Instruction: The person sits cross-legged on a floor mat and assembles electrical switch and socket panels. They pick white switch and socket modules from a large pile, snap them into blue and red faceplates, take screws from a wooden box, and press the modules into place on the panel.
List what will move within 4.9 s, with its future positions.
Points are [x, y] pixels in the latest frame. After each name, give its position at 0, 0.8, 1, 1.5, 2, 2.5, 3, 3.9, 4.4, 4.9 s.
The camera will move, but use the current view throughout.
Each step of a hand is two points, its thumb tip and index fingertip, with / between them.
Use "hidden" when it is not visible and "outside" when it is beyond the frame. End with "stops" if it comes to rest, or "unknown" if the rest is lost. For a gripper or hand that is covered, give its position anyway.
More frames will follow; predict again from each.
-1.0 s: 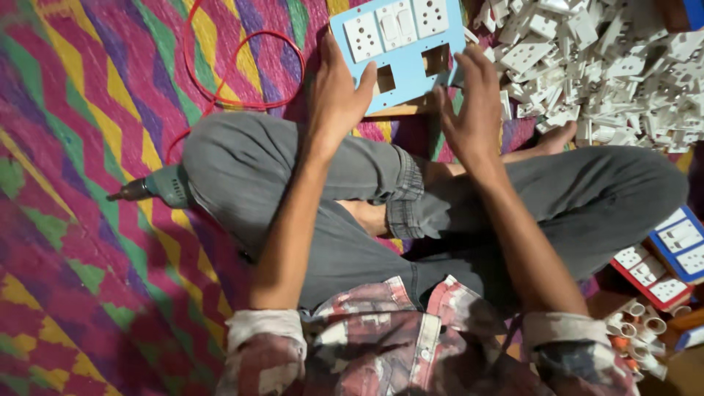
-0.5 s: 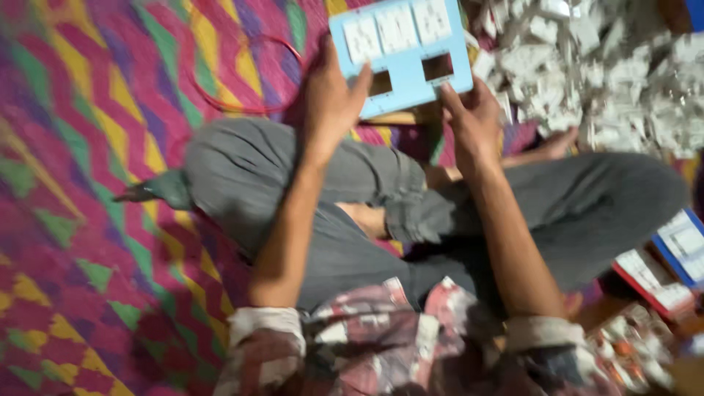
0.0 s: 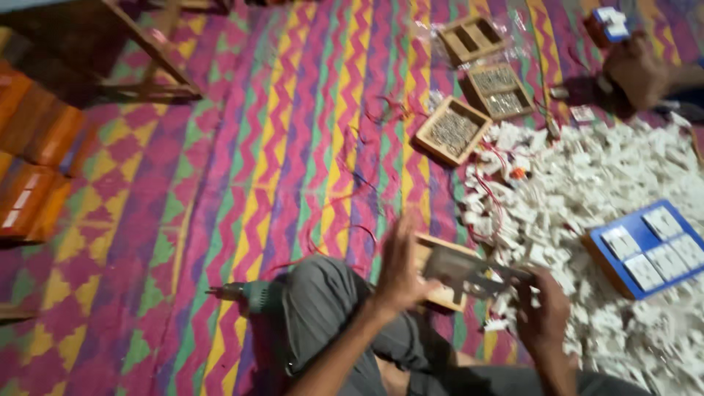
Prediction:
light blue faceplate with white switches and sockets: [471, 272] [470, 287] [461, 285] [461, 288] [462, 287] [465, 286] [472, 282] [476, 300] [466, 304] [476, 324]
left hand: [441, 281]/[418, 228] [426, 282]/[435, 288] [412, 273]/[427, 281] [409, 275]/[424, 287] [412, 276]/[426, 285] [414, 275]/[427, 286] [437, 291]/[418, 249] [421, 304]/[425, 309] [444, 323]/[434, 308] [454, 359]/[464, 344]
right hand: [515, 280]/[520, 272] [516, 320]/[527, 300] [500, 316]/[502, 297] [524, 316]/[508, 299] [510, 314]/[508, 296] [501, 312]/[505, 295] [503, 309]/[506, 302] [443, 328]/[459, 311] [440, 321]/[455, 303] [528, 356]/[531, 329]

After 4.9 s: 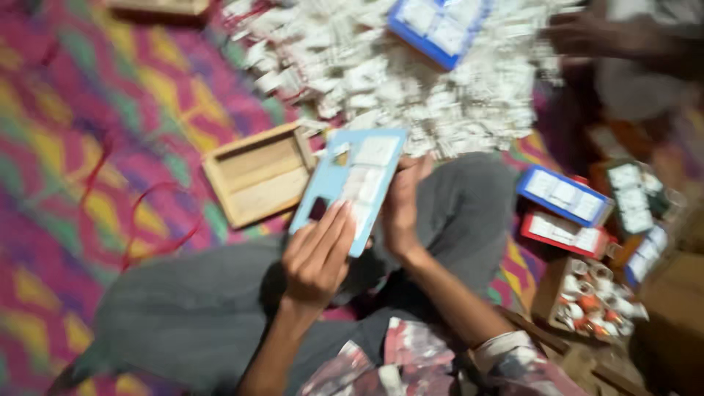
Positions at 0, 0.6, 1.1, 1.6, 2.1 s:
light blue faceplate with white switches and sockets: [348, 189] [332, 122] [278, 169] [285, 161] [269, 173]
left hand: [347, 236]/[346, 221] [314, 213]/[252, 164] [249, 207]/[246, 170] [213, 216]/[248, 181] [205, 157]/[224, 162]
right hand: [401, 181]/[393, 153] [369, 126]/[364, 101] [318, 159]/[301, 156] [351, 140]/[300, 152] [332, 156]/[319, 159]

